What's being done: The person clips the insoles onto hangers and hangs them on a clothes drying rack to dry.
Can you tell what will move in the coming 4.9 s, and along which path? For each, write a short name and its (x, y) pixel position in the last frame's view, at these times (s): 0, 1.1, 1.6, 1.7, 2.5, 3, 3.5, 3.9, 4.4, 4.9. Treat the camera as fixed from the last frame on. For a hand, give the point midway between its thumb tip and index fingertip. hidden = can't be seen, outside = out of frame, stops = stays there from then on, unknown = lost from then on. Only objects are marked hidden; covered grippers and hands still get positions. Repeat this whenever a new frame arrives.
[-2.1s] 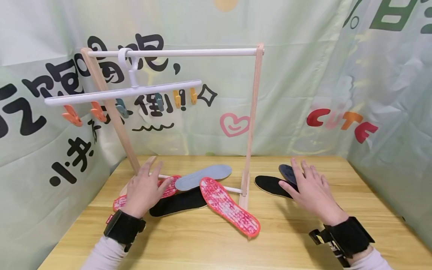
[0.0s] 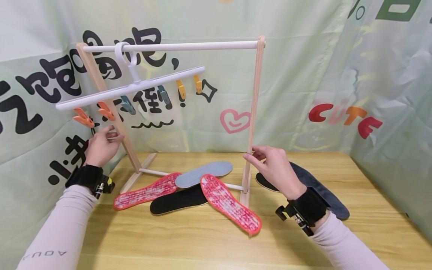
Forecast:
wooden drying rack: (172, 46) (179, 46) (190, 45) (194, 45) (213, 43) (221, 42) stops
left hand: (122, 130) (128, 138) (135, 139) (137, 139) (151, 141) (156, 143) (159, 144) (159, 144) (159, 143) (156, 145)
right hand: (249, 154) (257, 153) (267, 152) (270, 152) (286, 146) (292, 144) (295, 142) (295, 142) (294, 141) (296, 153)

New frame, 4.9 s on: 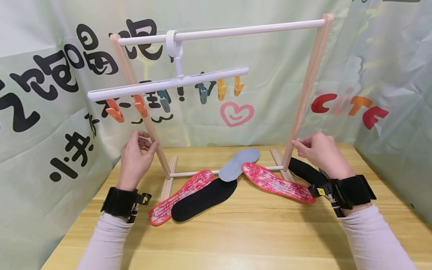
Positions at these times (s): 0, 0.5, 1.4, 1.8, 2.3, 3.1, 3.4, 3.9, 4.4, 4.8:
left hand: (155, 140) (173, 148) (230, 173) (242, 179) (250, 183) (255, 189) (255, 191) (256, 193) stops
right hand: (297, 146) (286, 154) (277, 166) (276, 169) (276, 171) (274, 176) (275, 178) stops

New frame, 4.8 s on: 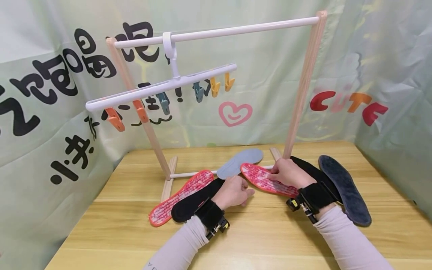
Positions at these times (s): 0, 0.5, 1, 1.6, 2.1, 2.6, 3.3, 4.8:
red patterned insole: (274, 184) (273, 185) (272, 185) (270, 185) (268, 186) (265, 187) (259, 185) (246, 179)
left hand: (256, 195) (256, 196) (256, 196) (255, 193) (253, 186) (250, 183) (246, 178) (238, 165)
right hand: (273, 179) (272, 179) (271, 180) (270, 180) (268, 178) (267, 178) (262, 175) (255, 171)

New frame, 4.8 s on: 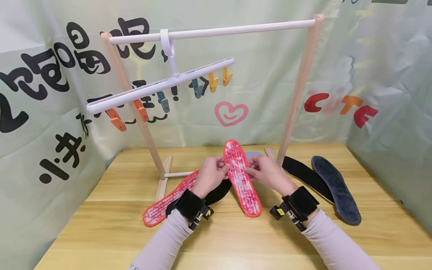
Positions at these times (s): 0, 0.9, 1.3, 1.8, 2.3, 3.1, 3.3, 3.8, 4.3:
red patterned insole: (242, 178) (236, 177) (232, 178) (227, 178) (222, 178) (212, 178) (209, 178) (203, 178) (199, 176)
left hand: (233, 165) (228, 163) (224, 164) (220, 163) (215, 164) (206, 165) (204, 165) (197, 164) (193, 162)
right hand: (250, 171) (245, 171) (241, 172) (236, 171) (231, 172) (222, 173) (220, 173) (214, 173) (211, 172)

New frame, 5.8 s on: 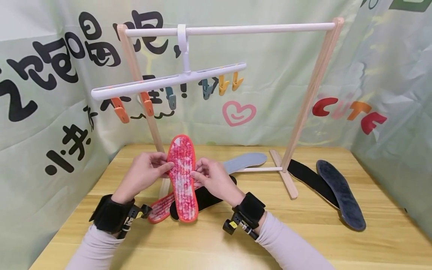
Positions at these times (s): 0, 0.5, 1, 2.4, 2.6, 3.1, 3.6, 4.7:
red patterned insole: (183, 178) (177, 178) (173, 177) (150, 166) (147, 167) (144, 170) (142, 170) (141, 168)
left hand: (175, 165) (171, 161) (166, 161) (139, 153) (135, 153) (132, 154) stops
right hand: (195, 175) (189, 174) (186, 174) (146, 129) (139, 127) (128, 120) (117, 109) (116, 108)

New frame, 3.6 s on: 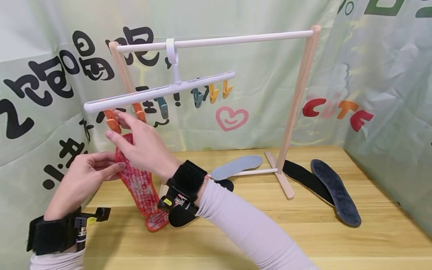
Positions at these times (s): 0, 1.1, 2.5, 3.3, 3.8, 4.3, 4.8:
red patterned insole: (138, 178) (137, 176) (138, 174) (138, 173) (139, 172) (140, 170) (143, 168)
right hand: (111, 121) (110, 120) (114, 122) (117, 124) (116, 125) (119, 126) (123, 130)

